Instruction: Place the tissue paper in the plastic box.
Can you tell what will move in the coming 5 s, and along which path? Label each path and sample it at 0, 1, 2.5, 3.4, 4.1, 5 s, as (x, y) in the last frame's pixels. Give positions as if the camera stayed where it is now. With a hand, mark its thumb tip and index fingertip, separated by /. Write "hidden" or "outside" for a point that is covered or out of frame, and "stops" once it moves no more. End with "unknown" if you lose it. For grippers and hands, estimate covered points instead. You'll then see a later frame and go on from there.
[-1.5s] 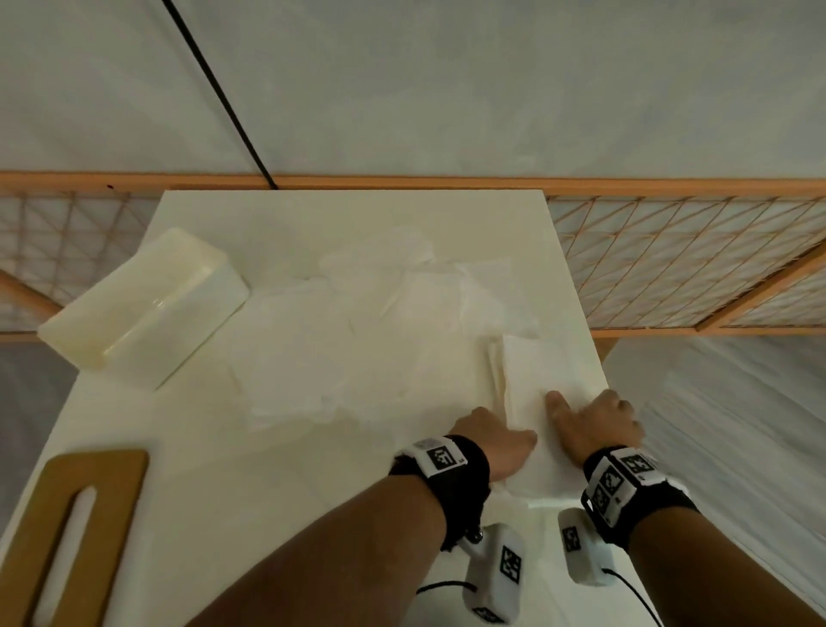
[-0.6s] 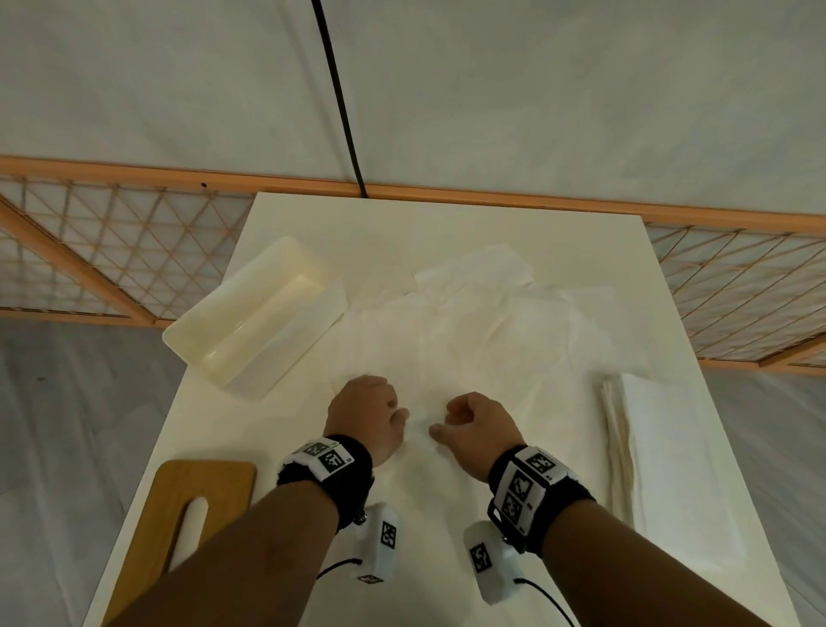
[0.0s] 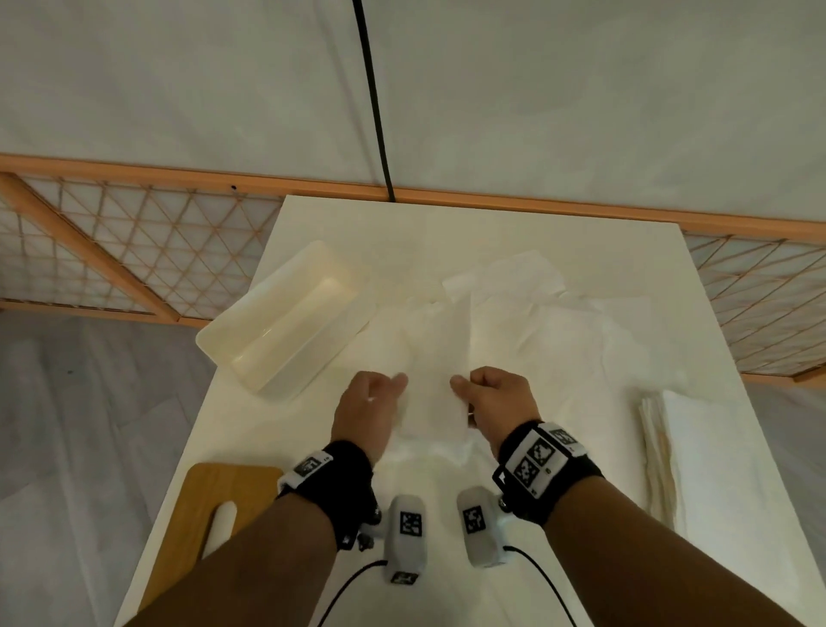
white tissue sheet: (434, 368) (488, 586) (466, 587) (466, 587) (466, 587) hidden
white tissue sheet: hidden (456, 385) (446, 381) (440, 381) (432, 385) (479, 563)
left hand: (406, 369)/(395, 385) (453, 566)/(455, 536) (415, 381)/(422, 408) (430, 429)/(414, 422) (421, 400)/(406, 415) (444, 573)/(452, 521)
right hand: (448, 379)/(465, 397) (475, 391)/(508, 380) (448, 446)/(459, 432) (445, 414)/(475, 414) (446, 402)/(461, 411) (553, 396)/(574, 402)

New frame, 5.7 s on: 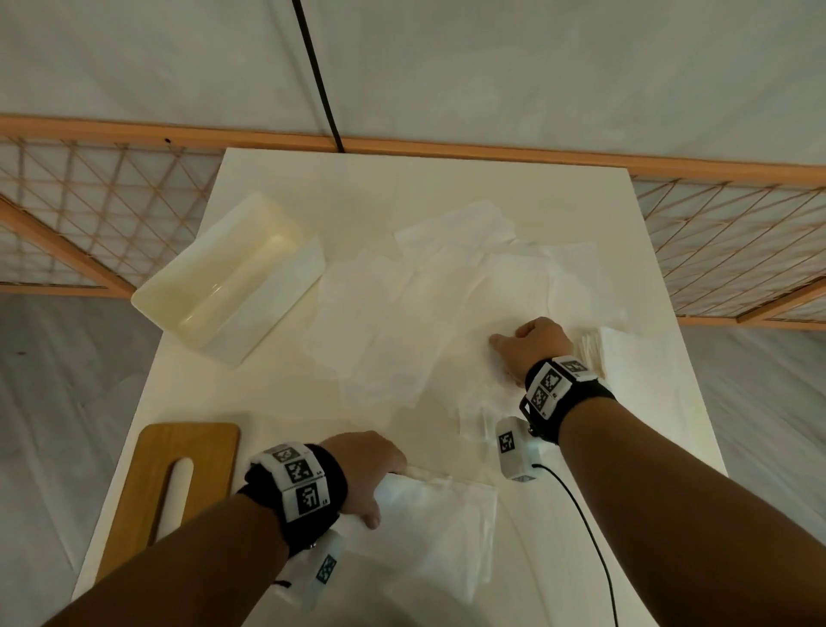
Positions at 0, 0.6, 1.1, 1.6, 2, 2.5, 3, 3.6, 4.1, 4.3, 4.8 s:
white tissue sheet: (488, 330) (500, 325) (502, 331) (452, 326) (393, 334) (386, 335) (390, 352) (443, 518) (424, 512) (431, 516) (431, 516)
left hand: (381, 522)/(390, 476) (472, 414)/(441, 374) (418, 387)/(411, 382) (413, 378)/(413, 386) (348, 335)/(357, 361) (371, 376)/(346, 369) (389, 345)/(396, 378) (417, 520)/(428, 487) (403, 502)/(406, 452) (453, 428)/(441, 379) (474, 394)/(470, 370)
right hand: (488, 332)/(512, 335) (515, 346)/(533, 333) (537, 338)/(562, 320) (475, 327)/(504, 310) (422, 340)/(441, 350) (383, 360)/(403, 374) (399, 369)/(412, 375) (518, 342)/(532, 360) (504, 342)/(529, 358) (503, 347)/(519, 348) (517, 341)/(530, 356)

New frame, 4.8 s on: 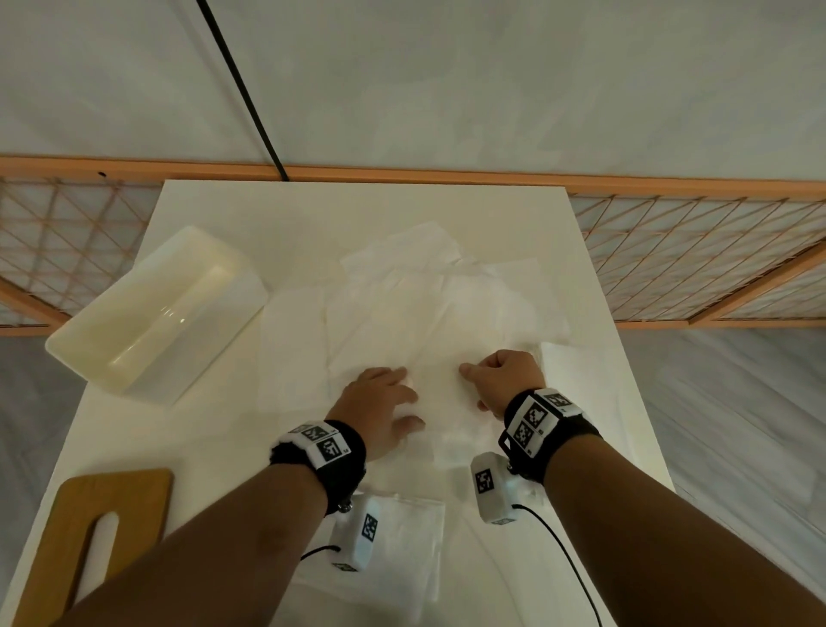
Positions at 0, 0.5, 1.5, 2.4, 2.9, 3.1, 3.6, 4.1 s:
white tissue sheet: (432, 352) (376, 333) (369, 380) (393, 557) (401, 547) stops
white tissue sheet: hidden hidden hidden (450, 345) (471, 343) (437, 341) (420, 337) (403, 436)
left hand: (420, 419)/(418, 394) (338, 372)/(347, 382) (373, 397)/(380, 394) (375, 567)/(372, 500) (441, 374)/(420, 377) (429, 325)/(423, 345) (409, 363)/(383, 356) (396, 461)/(402, 440)
right hand: (461, 362)/(475, 376) (444, 347)/(460, 353) (384, 400)/(378, 406) (458, 360)/(478, 365) (488, 350)/(497, 339) (427, 346)/(436, 339) (429, 341)/(442, 354) (468, 337)/(468, 369)

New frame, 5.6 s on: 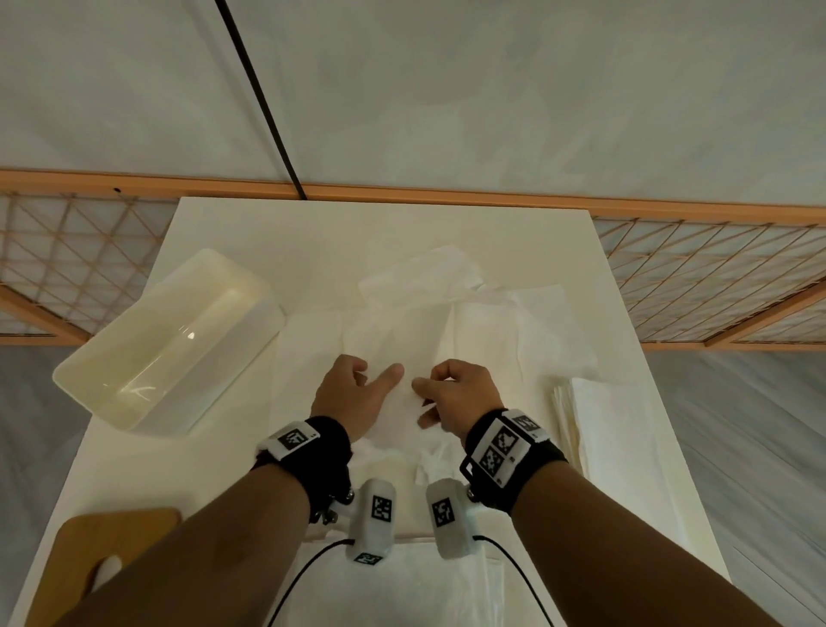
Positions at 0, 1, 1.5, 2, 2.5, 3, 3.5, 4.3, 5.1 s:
white tissue sheet: (407, 368) (399, 607) (399, 607) (399, 607) hidden hidden hidden hidden hidden
white tissue sheet: (484, 343) (477, 366) (421, 369) (402, 410) (427, 611) (399, 588) (399, 588) hidden hidden
white tissue sheet: hidden hidden hidden hidden (463, 366) (419, 350) (400, 360) (432, 503) (403, 585)
left hand: (406, 365)/(373, 372) (449, 455)/(412, 441) (404, 398)/(385, 380) (413, 407)/(413, 399) (414, 615)/(407, 549) (393, 328)/(380, 348) (377, 379)/(362, 367) (437, 506)/(430, 497) (468, 433)/(438, 368)
right hand: (416, 383)/(430, 390) (493, 365)/(507, 377) (425, 370)/(459, 366) (439, 370)/(439, 410) (479, 373)/(492, 397) (414, 339)/(417, 358) (403, 348)/(425, 368) (489, 370)/(515, 384) (461, 354)/(498, 343)

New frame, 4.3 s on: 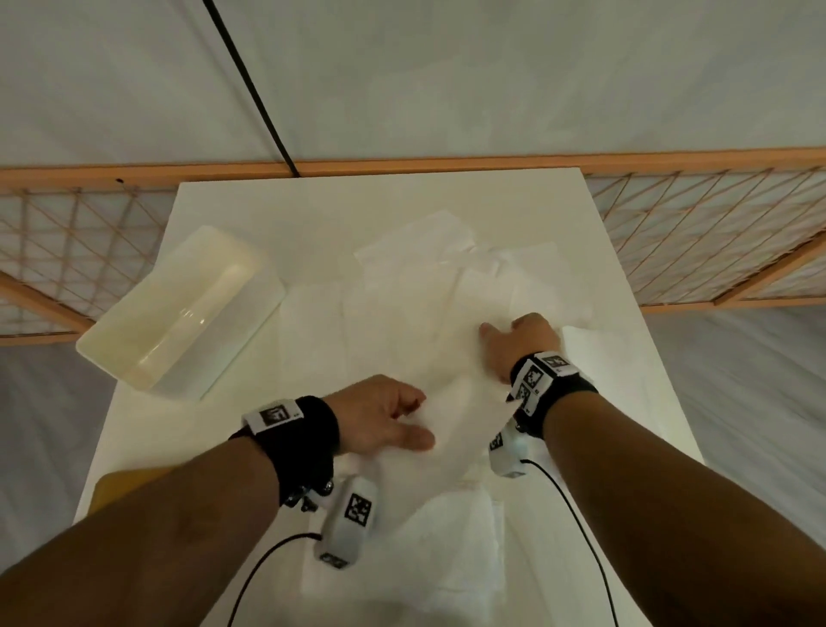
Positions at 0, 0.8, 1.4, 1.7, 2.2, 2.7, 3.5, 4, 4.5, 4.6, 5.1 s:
white tissue sheet: (432, 446) (411, 524) (411, 524) (411, 524) (411, 524) (411, 524) (411, 524) (411, 524) hidden hidden hidden
white tissue sheet: (471, 323) (460, 318) (413, 324) (413, 327) (456, 314) (460, 314) (421, 317) (440, 407) (433, 531) (417, 523) (417, 523)
left hand: (434, 443)/(428, 436) (461, 378)/(431, 322) (395, 334)/(388, 332) (412, 325)/(403, 329) (460, 340)/(451, 335) (415, 320)/(420, 342) (401, 293)/(387, 312) (431, 408)/(445, 396) (427, 511)/(434, 481) (439, 491)/(429, 448) (450, 394)/(429, 330)
right hand: (482, 323)/(509, 336) (453, 307)/(489, 296) (423, 308)/(446, 318) (427, 291)/(454, 306) (448, 298)/(468, 324) (488, 335)/(505, 320) (414, 309)/(438, 315) (492, 309)/(494, 326) (475, 329)/(494, 337) (475, 329)/(511, 329) (457, 321)/(500, 311)

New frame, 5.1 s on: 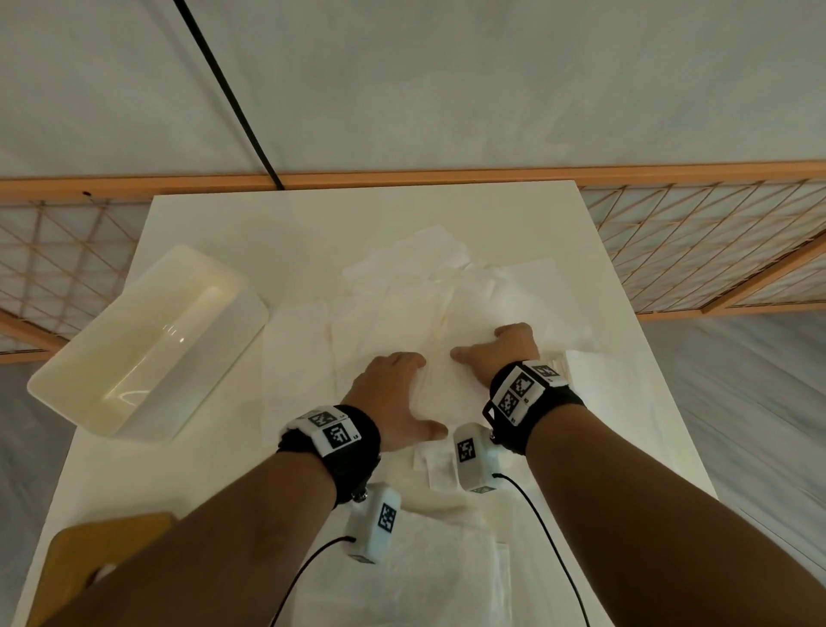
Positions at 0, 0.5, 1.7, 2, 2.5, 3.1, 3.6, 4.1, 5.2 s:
white tissue sheet: (452, 343) (407, 343) (415, 406) (414, 508) (419, 555) (420, 538) (420, 538) (420, 538) hidden
white tissue sheet: hidden hidden hidden hidden (429, 348) (435, 351) (397, 345) (387, 357) (441, 510)
left hand: (449, 429)/(424, 357) (405, 359)/(370, 342) (429, 408)/(429, 402) (417, 526)/(418, 507) (409, 562)/(386, 522) (394, 386)/(363, 371) (390, 375)/(369, 375) (388, 364)/(368, 376) (417, 553)/(415, 526)
right hand: (455, 348)/(499, 335) (455, 344)/(467, 326) (405, 433)/(402, 397) (491, 317)/(485, 361) (412, 384)/(447, 370) (470, 352)/(511, 340) (378, 365)/(400, 374) (427, 347)/(439, 350) (501, 331)/(496, 370)

